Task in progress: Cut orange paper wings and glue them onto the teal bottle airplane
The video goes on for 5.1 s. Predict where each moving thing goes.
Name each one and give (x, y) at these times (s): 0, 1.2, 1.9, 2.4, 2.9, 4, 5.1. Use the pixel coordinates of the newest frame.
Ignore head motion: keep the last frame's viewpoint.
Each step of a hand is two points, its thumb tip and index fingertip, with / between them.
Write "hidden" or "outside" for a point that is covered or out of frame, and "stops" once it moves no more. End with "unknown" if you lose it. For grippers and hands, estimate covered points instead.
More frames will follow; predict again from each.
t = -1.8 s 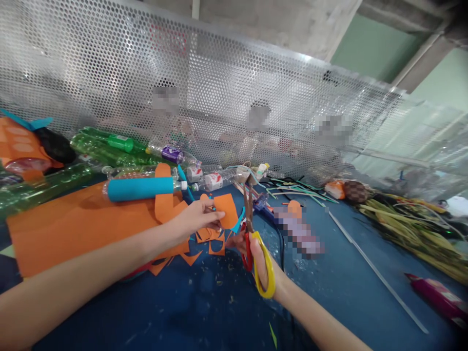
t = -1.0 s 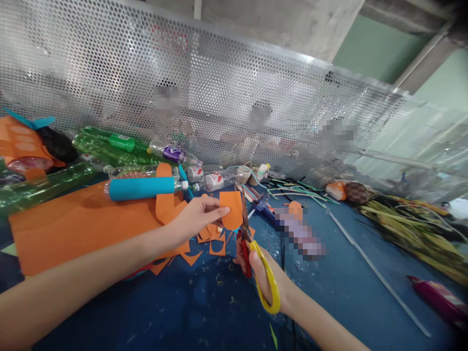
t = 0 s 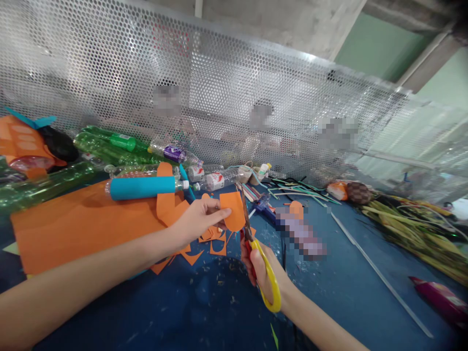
scissors with red and yellow handles: (253, 246) (252, 244) (252, 241) (247, 247) (241, 235) stops
rounded orange paper wing: (233, 212) (231, 210) (231, 211) (222, 212) (231, 249) (234, 244) (216, 282)
folded orange paper tail piece: hidden hidden hidden hidden (209, 207) (202, 215) (213, 250)
left hand: (234, 210)/(230, 220) (233, 210)/(229, 219) (233, 211)/(228, 220) (223, 213)/(223, 211) (230, 249)/(229, 244) (204, 213)/(208, 216) (205, 259)/(203, 255)
right hand: (248, 248)/(244, 258) (245, 247)/(249, 259) (242, 240)/(246, 258) (249, 247)/(256, 249) (236, 246)/(236, 245) (241, 240)/(241, 227) (219, 273)/(212, 268)

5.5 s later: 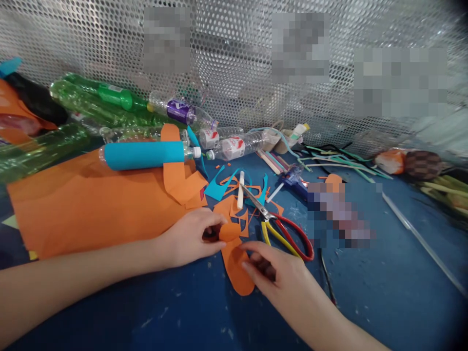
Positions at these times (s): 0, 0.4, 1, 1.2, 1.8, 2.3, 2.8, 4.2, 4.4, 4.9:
folded orange paper tail piece: (229, 232) (232, 227) (230, 222) (230, 223) (227, 219) (222, 210) stops
blue hot glue gun: (297, 183) (297, 183) (297, 184) (294, 183) (348, 161) (299, 230) (273, 241) stops
left hand: (224, 244)/(224, 235) (224, 240)/(218, 239) (226, 232)/(211, 240) (224, 230)/(209, 240) (224, 223)/(209, 238) (219, 216)/(205, 232) (221, 217)/(213, 231) stops
right hand: (247, 262)/(238, 253) (247, 264)/(235, 254) (305, 199)/(309, 185) (304, 196)/(304, 183) (342, 185)/(362, 162) (280, 247)/(278, 253) (259, 256)/(265, 271) (257, 259)/(258, 261) (258, 257)/(262, 267) (258, 257)/(258, 262)

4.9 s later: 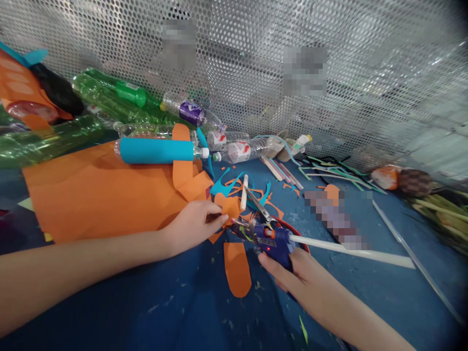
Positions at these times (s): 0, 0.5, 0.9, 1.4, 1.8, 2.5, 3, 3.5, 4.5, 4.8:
rounded orange paper wing: (237, 269) (237, 269) (237, 269) (237, 269) (237, 269) (235, 269) (235, 291) (242, 270) (238, 266) (237, 266)
folded orange paper tail piece: (228, 208) (228, 208) (228, 209) (227, 209) (228, 205) (228, 207) (230, 214) (233, 222) stops
blue hot glue gun: (273, 242) (274, 242) (279, 237) (304, 223) (284, 221) (289, 228) stops
left hand: (227, 215)/(217, 229) (226, 215)/(216, 229) (226, 215)/(213, 229) (225, 215)/(212, 228) (222, 211)/(214, 224) (222, 210)/(212, 222) (223, 218)/(214, 230) (227, 228)/(212, 240) stops
right hand: (261, 255)/(260, 260) (264, 252)/(263, 258) (268, 247)/(267, 253) (288, 232)/(284, 229) (284, 232)/(288, 222) (234, 294)/(234, 267) (239, 298)/(236, 285) (263, 264)/(241, 257) (253, 260)/(236, 254) (253, 260)/(236, 254)

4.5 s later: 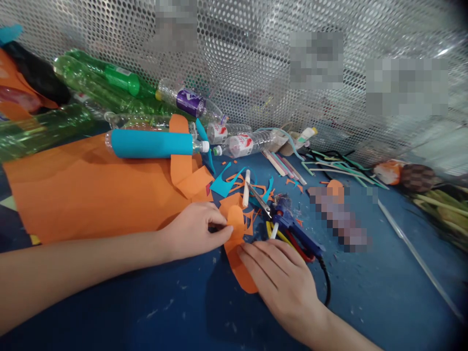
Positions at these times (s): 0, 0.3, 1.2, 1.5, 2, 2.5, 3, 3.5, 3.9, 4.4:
rounded orange paper wing: (241, 267) (240, 266) (238, 265) (238, 264) (220, 269) (245, 280) (248, 265) (257, 276) (253, 291) (255, 257)
folded orange paper tail piece: (235, 222) (235, 222) (238, 228) (237, 229) (245, 233) (260, 227) (255, 216) (259, 221) (263, 233) (274, 215)
left hand: (229, 227)/(211, 239) (229, 226)/(210, 238) (228, 243)/(224, 242) (227, 242)/(230, 241) (229, 238)/(241, 243) (238, 241)/(242, 239) (247, 237)/(237, 218) (251, 250)/(244, 236) (249, 255)/(254, 253) (244, 213)/(243, 217)
right hand: (258, 262)/(239, 254) (257, 262)/(238, 255) (247, 262)/(232, 250) (248, 267)/(234, 253) (256, 258)/(263, 237) (275, 248)/(266, 250) (270, 246)/(266, 239) (267, 253)/(265, 251) (271, 259)/(276, 265) (271, 244)/(267, 242)

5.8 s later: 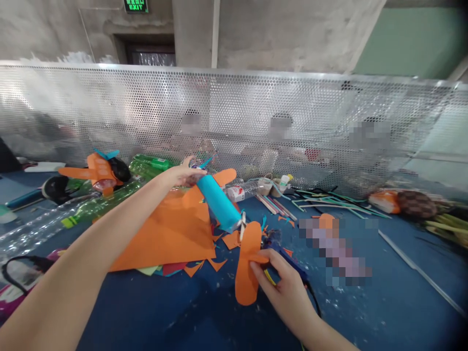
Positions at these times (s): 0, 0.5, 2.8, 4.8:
rounded orange paper wing: (246, 282) (248, 277) (230, 333) (230, 333)
folded orange paper tail piece: (252, 241) (256, 237) (223, 284) (223, 284)
blue hot glue gun: (276, 246) (276, 246) (287, 239) (271, 249)
teal bottle airplane: (218, 200) (216, 216) (213, 231) (218, 234)
left hand: (208, 173)/(196, 160) (205, 203)/(205, 186) (223, 248)/(229, 218) (227, 250)/(236, 222)
right hand: (255, 263)/(251, 262) (257, 256)/(254, 255) (276, 244)/(279, 258) (261, 254)/(264, 272)

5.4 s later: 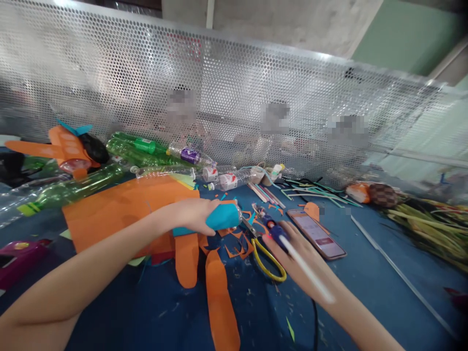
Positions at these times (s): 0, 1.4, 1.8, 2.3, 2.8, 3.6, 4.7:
rounded orange paper wing: (223, 322) (230, 221) (228, 223) (227, 225) (228, 227) stops
folded orange paper tail piece: (215, 272) (232, 197) (231, 201) stops
blue hot glue gun: (276, 232) (272, 247) stops
left hand: (215, 236)/(226, 208) (214, 232)/(222, 210) (214, 232)/(219, 211) (214, 232)/(218, 214) (218, 236)/(222, 210) (225, 210)/(226, 207) (212, 228)/(219, 198)
right hand: (268, 239)/(268, 237) (238, 203)/(236, 201) (235, 207)/(232, 208) (233, 210)/(230, 210) (232, 213)/(231, 212) (234, 212)/(233, 210) (233, 222)/(233, 201)

